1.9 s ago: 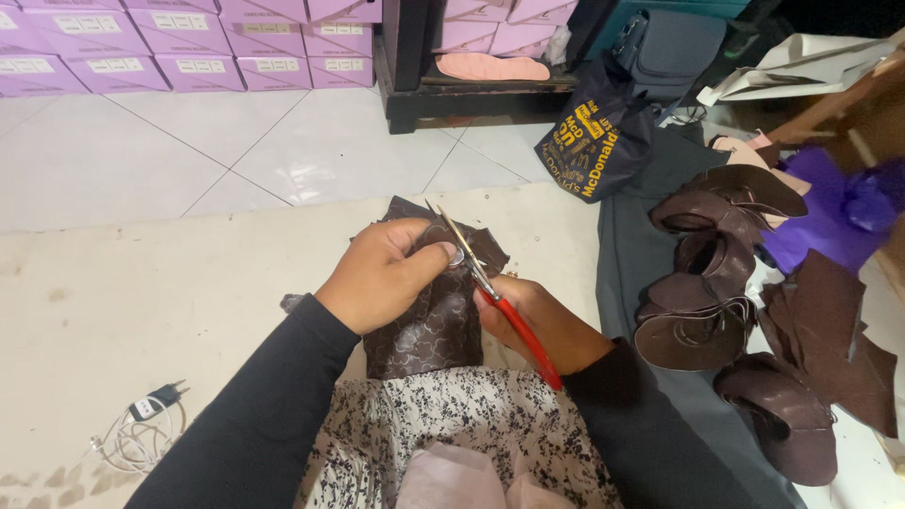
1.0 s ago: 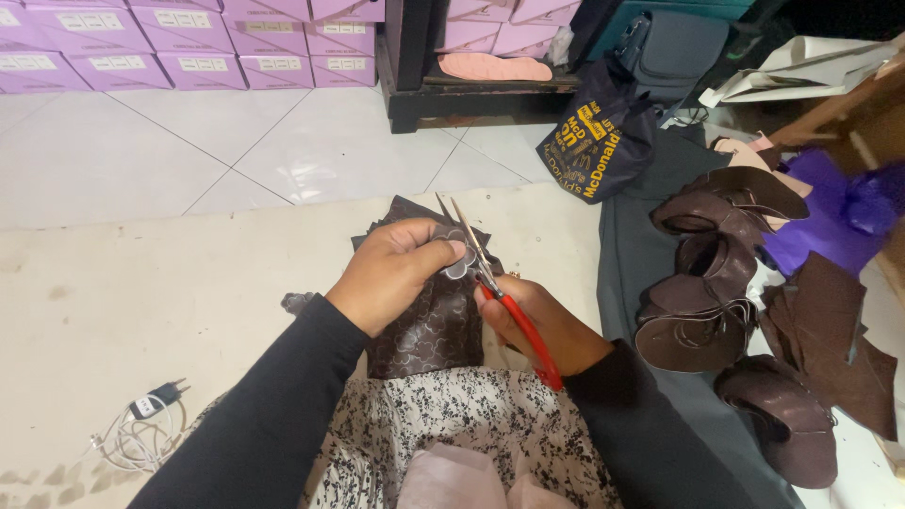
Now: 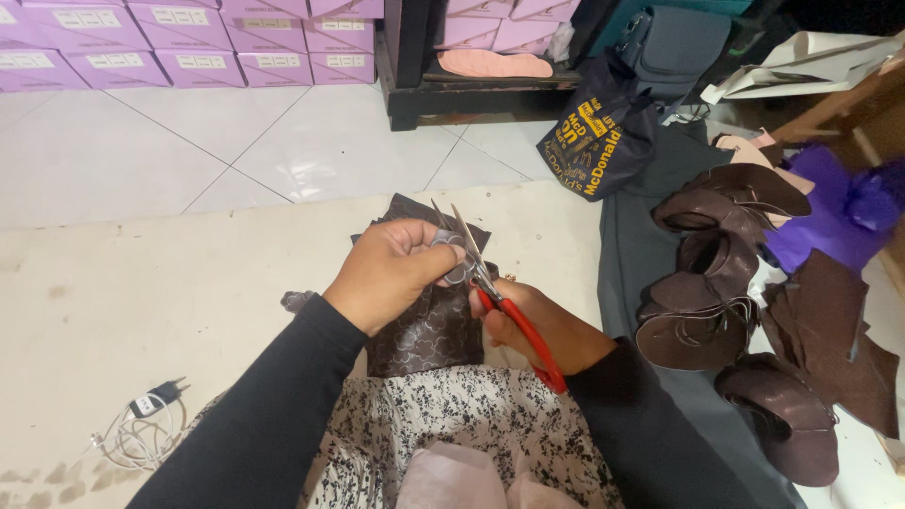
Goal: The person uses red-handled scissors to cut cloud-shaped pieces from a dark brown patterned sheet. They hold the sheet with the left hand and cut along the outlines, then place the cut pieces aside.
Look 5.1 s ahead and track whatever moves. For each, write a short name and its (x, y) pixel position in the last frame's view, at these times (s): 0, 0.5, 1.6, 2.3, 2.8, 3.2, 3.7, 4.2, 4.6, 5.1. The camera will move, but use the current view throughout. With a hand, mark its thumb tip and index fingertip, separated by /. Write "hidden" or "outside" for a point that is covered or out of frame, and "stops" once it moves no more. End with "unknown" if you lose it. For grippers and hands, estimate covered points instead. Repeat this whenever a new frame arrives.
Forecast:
small cloud-shaped brown piece: (450, 259) (446, 257) (458, 245) (452, 246) (448, 245) (445, 244) (438, 244) stops
left hand: (456, 250)/(460, 254) (455, 253)/(456, 259) (462, 234)/(463, 242) (455, 237)/(463, 241) (452, 233)/(458, 240) (450, 236)/(457, 239) (445, 239)/(451, 242) (440, 236)/(447, 237) (452, 239)/(456, 242) (455, 237)/(459, 238)
right hand: (483, 316)/(479, 321) (471, 326)/(481, 318) (480, 295)/(488, 311) (481, 295)/(498, 313) (477, 297)/(496, 315) (482, 297)/(502, 317) (479, 299)/(504, 323) (478, 301)/(504, 324) (478, 298)/(495, 321) (475, 292)/(492, 315)

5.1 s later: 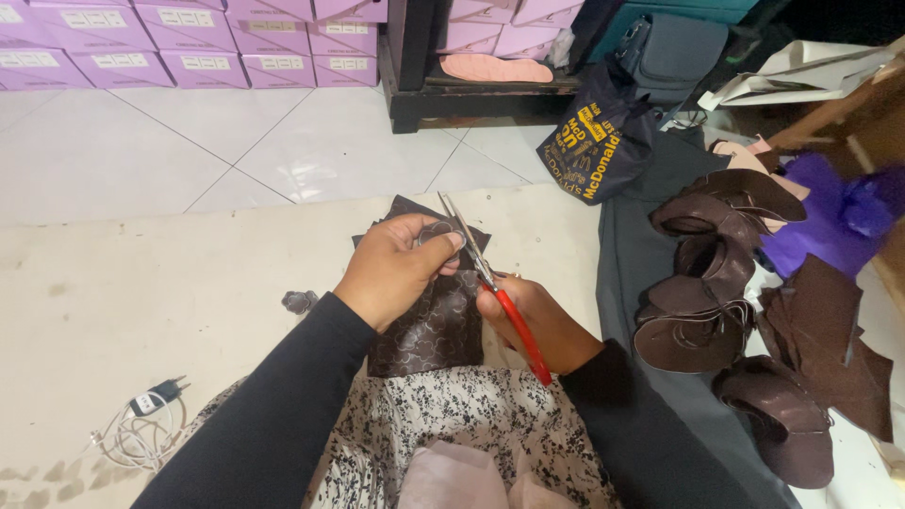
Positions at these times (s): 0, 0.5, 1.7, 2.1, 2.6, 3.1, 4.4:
left hand: (457, 239)/(460, 240) (453, 242)/(458, 243) (454, 231)/(459, 233) (453, 230)/(458, 233) (450, 238)/(456, 238) (446, 244)/(451, 249) (443, 255)/(447, 260)
right hand: (476, 294)/(492, 316) (479, 300)/(499, 321) (483, 285)/(488, 315) (483, 287)/(493, 316) (476, 297)/(489, 319) (477, 304)/(496, 325) (473, 312)/(494, 328)

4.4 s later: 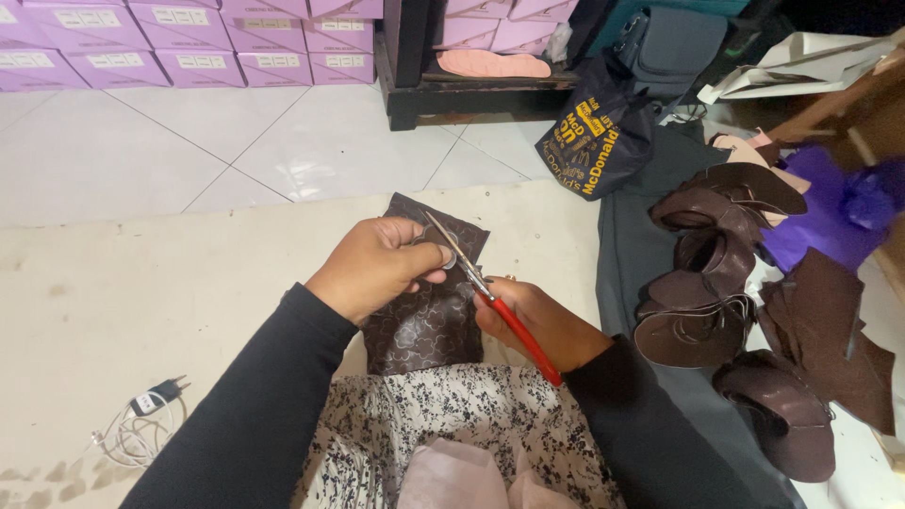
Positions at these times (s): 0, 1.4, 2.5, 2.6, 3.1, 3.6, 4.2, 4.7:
small cloud-shaped brown piece: (436, 246) (452, 251) (453, 257) (452, 257) (451, 249) (449, 254) (439, 255) (436, 251)
left hand: (442, 252)/(446, 257) (460, 249)/(458, 250) (456, 246)/(460, 252) (456, 246)/(459, 252) (455, 239)/(457, 244) (451, 242)/(452, 247) (443, 247)/(444, 250) (444, 238)/(446, 245)

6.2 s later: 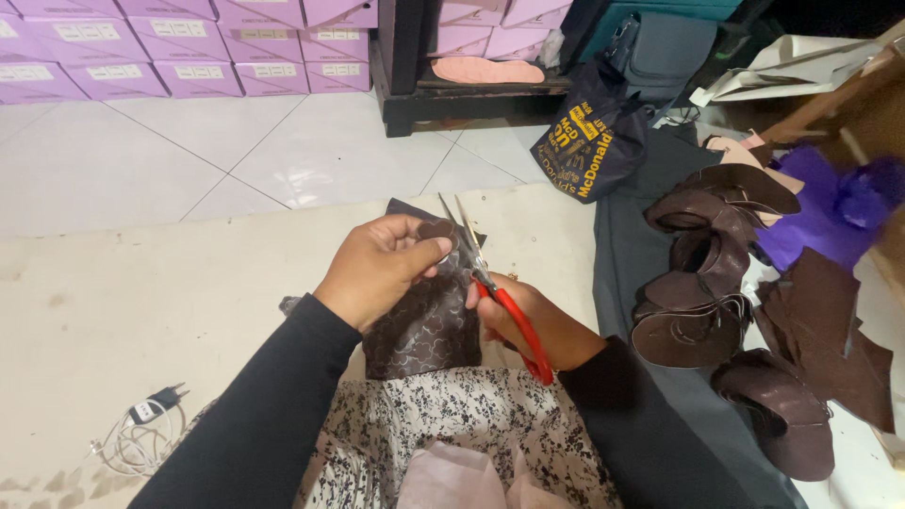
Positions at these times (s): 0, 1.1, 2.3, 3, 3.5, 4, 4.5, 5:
small cloud-shaped brown piece: (440, 243) (441, 239) (435, 245) (440, 245) (439, 250) (449, 257) stops
right hand: (479, 301)/(474, 311) (476, 299)/(477, 320) (477, 305)/(497, 326) (477, 305)/(487, 324) (480, 309)/(481, 325) (483, 321)/(477, 323) (483, 311)/(476, 320) (479, 305)/(483, 321)

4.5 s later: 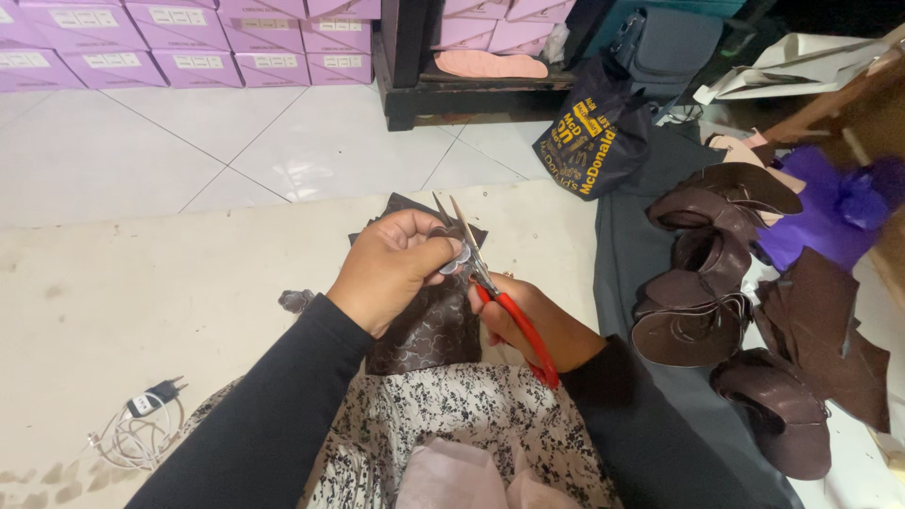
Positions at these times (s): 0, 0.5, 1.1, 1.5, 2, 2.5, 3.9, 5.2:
right hand: (484, 307)/(477, 317) (480, 301)/(485, 317) (478, 293)/(476, 314) (478, 285)/(480, 311) (478, 295)/(466, 307) (467, 290)/(474, 305) (470, 295)/(479, 310) (478, 284)/(482, 310)

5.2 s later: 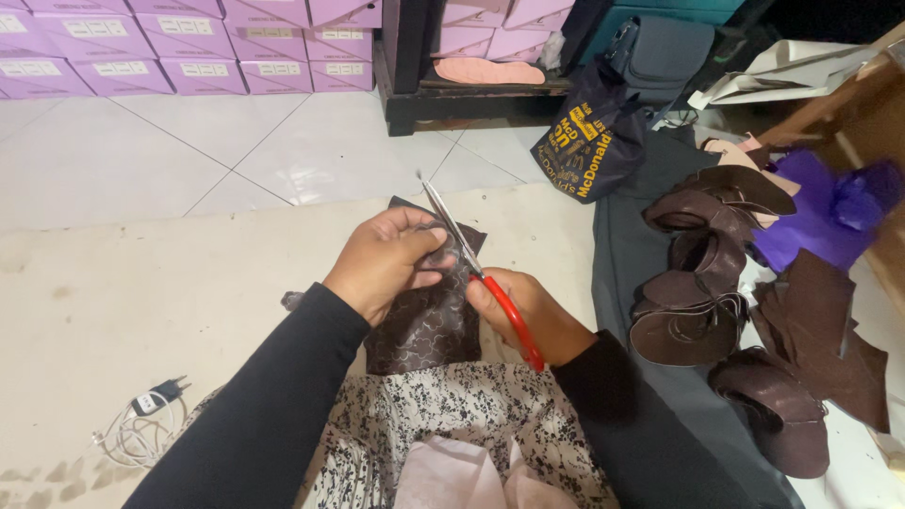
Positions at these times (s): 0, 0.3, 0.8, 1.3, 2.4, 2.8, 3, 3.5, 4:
red-handled scissors: (482, 274) (513, 235) (522, 216) (553, 232) (527, 264) (508, 269) (503, 247) (570, 171) (521, 190)
small cloud-shaped brown piece: (436, 247) (436, 251) (463, 250) (326, 204) (294, 305) (294, 305) (294, 305) hidden hidden
brown patterned strip: hidden hidden hidden hidden (402, 314) (409, 305) (416, 250) (475, 196) (411, 128)
left hand: (439, 233)/(441, 229) (436, 243)/(438, 203) (456, 278)/(455, 236) (331, 201)/(327, 199) (398, 314)/(384, 308) (407, 306)/(401, 312) (430, 252)/(422, 252) (438, 186)/(440, 141) (421, 150)/(417, 139)
right hand: (474, 282)/(478, 309) (513, 238)/(486, 270) (476, 248)/(491, 243) (521, 256)/(531, 265) (500, 294)/(512, 299) (487, 299)/(506, 308) (484, 258)/(489, 276) (508, 206)/(528, 205) (489, 218)/(496, 223)

